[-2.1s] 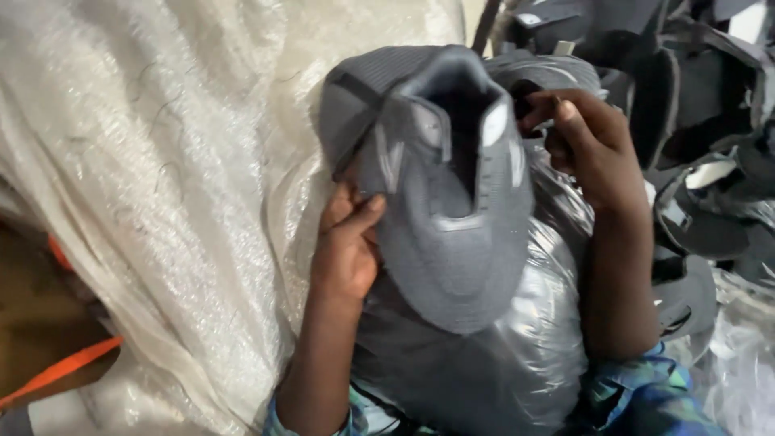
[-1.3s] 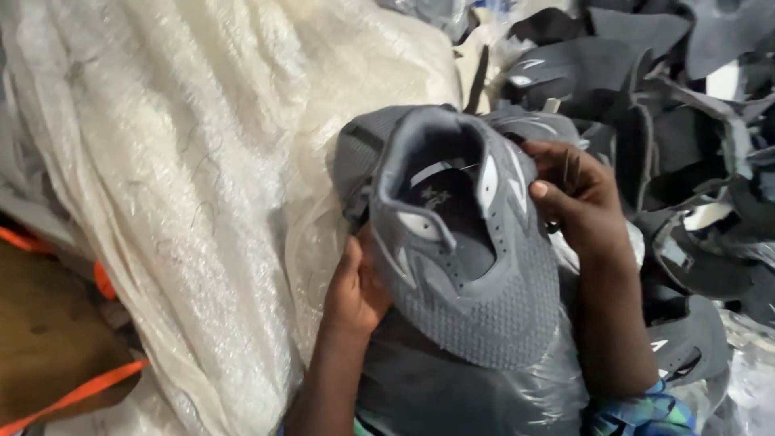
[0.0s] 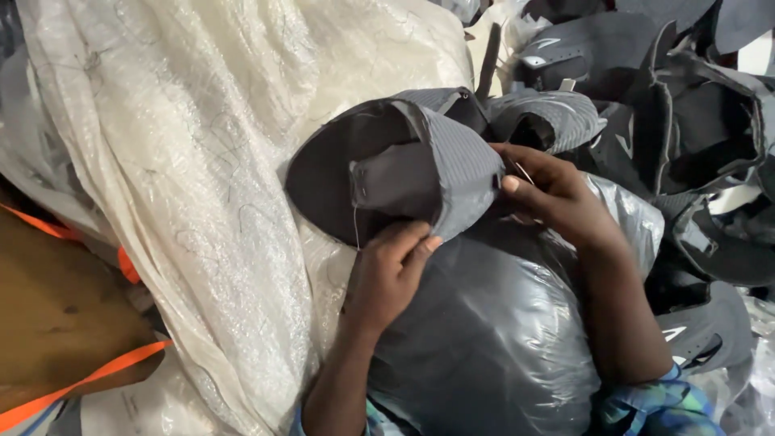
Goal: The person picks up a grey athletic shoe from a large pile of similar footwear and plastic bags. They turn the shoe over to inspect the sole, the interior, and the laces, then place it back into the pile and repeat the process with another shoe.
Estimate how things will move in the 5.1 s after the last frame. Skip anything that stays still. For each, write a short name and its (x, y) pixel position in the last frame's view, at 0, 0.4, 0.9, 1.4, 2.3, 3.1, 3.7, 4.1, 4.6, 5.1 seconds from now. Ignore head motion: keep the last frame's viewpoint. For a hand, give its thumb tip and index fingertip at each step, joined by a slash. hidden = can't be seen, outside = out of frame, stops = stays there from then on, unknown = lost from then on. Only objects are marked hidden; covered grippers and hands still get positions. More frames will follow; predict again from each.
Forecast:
grey knit shoe upper: (397, 172) (402, 172) (407, 176) (407, 155) (396, 182) (383, 160) (412, 165) (466, 216) (430, 226) (415, 248)
small metal thread snips: (523, 176) (528, 191) (516, 192) (522, 204) hidden (527, 215) (556, 172) hidden hidden hidden
left hand: (432, 238)/(426, 225) (445, 254)/(437, 226) (421, 234)/(419, 234) (420, 241)/(421, 232) (433, 263)/(436, 251) (391, 232)/(387, 210) (401, 239)/(396, 211) (415, 260)/(424, 245) (372, 259)/(402, 235) (404, 272)/(420, 248)
right hand: (506, 183)/(493, 150) (503, 208)/(486, 169) (490, 212)/(477, 171) (492, 227)/(483, 171) (487, 247)/(473, 192) (485, 226)/(494, 198) (519, 172)/(519, 162) (553, 158)/(521, 144) (488, 201)/(483, 184) (473, 226)/(478, 189)

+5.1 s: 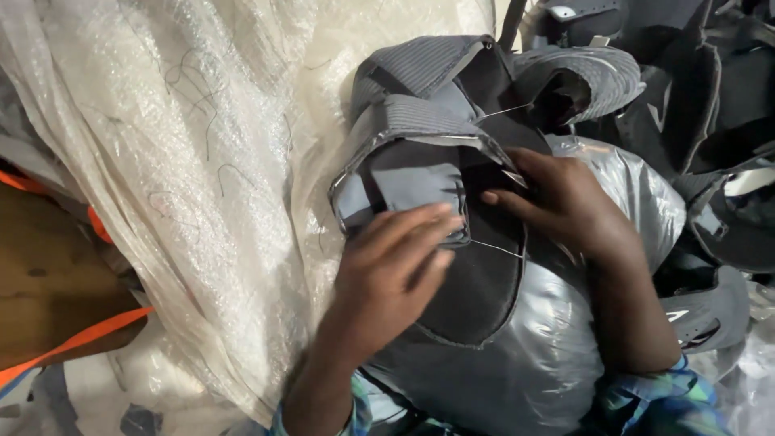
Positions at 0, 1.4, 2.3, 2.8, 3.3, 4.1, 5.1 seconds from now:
grey knit shoe upper: (430, 220) (408, 220) (413, 223) (420, 222) (412, 219) (429, 192) (417, 250)
small metal thread snips: hidden (449, 242) (445, 224) (444, 214) (438, 210) (382, 242) (501, 205)
left hand: (419, 247)/(440, 223) (424, 223)/(423, 224) (397, 247)/(393, 244) (173, 230)/(174, 220) (333, 247)/(341, 234) (347, 236)/(346, 203) (336, 259)/(297, 209)
right hand: (494, 201)/(503, 161) (465, 259)/(457, 241) (468, 263)/(468, 237) (452, 235)/(440, 194) (444, 232)/(434, 196) (387, 259)/(376, 229) outside

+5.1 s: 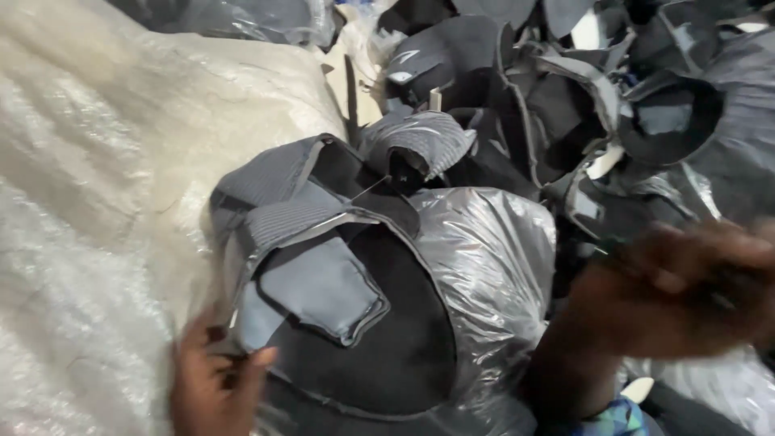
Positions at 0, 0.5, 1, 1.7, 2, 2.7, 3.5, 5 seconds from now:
grey knit shoe upper: (345, 309) (306, 320) (320, 319) (295, 308) (289, 311) (258, 339) (267, 325) (268, 329)
small metal thread snips: (380, 249) (422, 215) (420, 224) (407, 227) (390, 214) (401, 206) (362, 243) (363, 242)
left hand: (267, 353)/(210, 320) (204, 350)/(198, 329) (216, 345)/(219, 331) (231, 384)/(219, 355) (201, 382)/(228, 330) (164, 386)/(225, 300) (164, 380)/(233, 291) (171, 378)/(233, 291)
right hand: (752, 276)/(739, 222) (395, 239)/(390, 206) (390, 256)/(377, 214) (397, 250)/(367, 211) (383, 242)/(351, 206) (383, 234)/(378, 228) (363, 264)/(362, 237) (363, 254)/(369, 244)

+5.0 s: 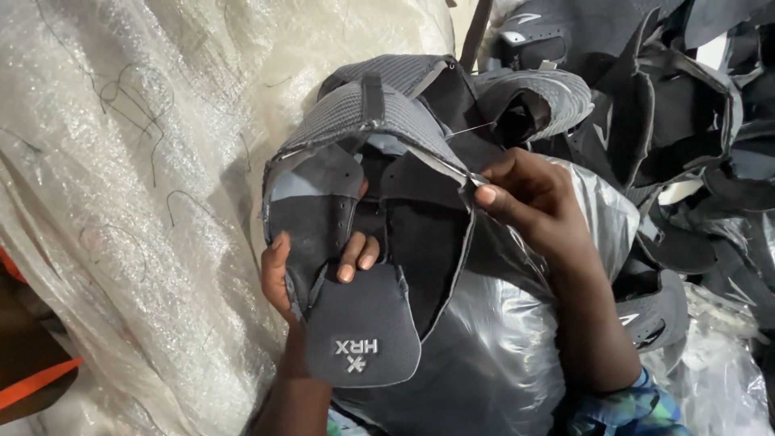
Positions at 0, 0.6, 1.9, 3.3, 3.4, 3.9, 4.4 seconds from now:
grey knit shoe upper: (367, 228) (358, 241) (364, 179) (377, 199) (389, 193) (762, 293) hidden
small metal thread snips: (482, 183) (515, 160) hidden (468, 210) hidden hidden hidden
left hand: (278, 233)/(343, 180) (275, 244)/(330, 175) (322, 240)/(330, 181) (295, 250)/(353, 220) (317, 240)/(357, 198) (373, 210)/(378, 160) (387, 208)/(395, 168)
right hand: (480, 193)/(485, 188) (498, 180)/(502, 166) (475, 174)/(472, 135) (460, 225)/(452, 179) (468, 218)/(461, 171) (682, 229)/(675, 196) unknown

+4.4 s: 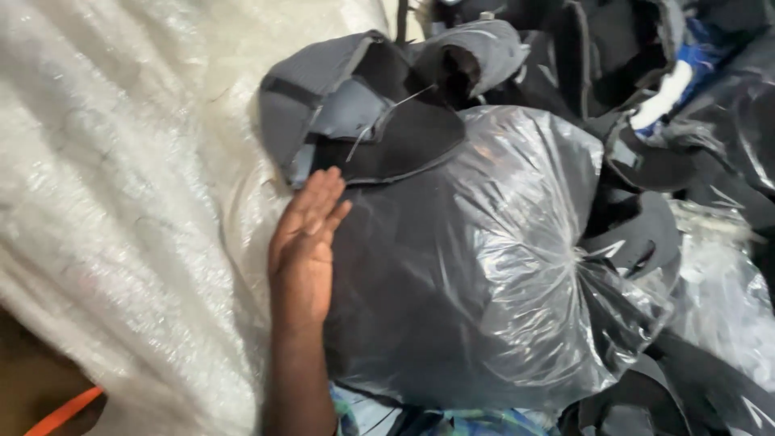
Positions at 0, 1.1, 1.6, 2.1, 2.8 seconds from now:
grey knit shoe upper: (357, 111) (377, 148) (351, 200) (278, 218) (245, 174)
left hand: (316, 220)/(318, 176) (349, 217)/(362, 174) (311, 231)/(306, 215) unknown

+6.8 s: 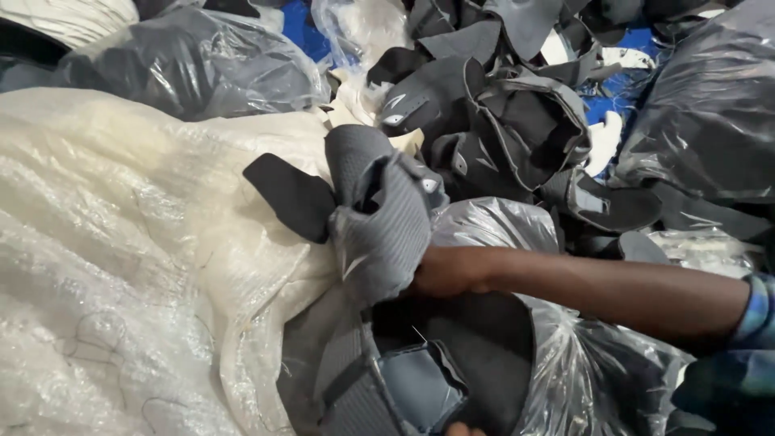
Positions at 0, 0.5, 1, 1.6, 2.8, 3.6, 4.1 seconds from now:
grey knit shoe upper: hidden (420, 370) (402, 348) (372, 309) (307, 335) stops
grey knit shoe upper: (375, 218) (366, 213) (398, 102) (332, 160) hidden hidden hidden
small metal thread snips: hidden hidden (545, 173) hidden (408, 275) (343, 318) (348, 318)
right hand: (402, 288)/(369, 275) (385, 285)/(371, 265) (536, 124)/(504, 122) (400, 217)/(396, 190) (402, 288)/(363, 237) (353, 324)/(337, 310) (360, 324)/(351, 310)

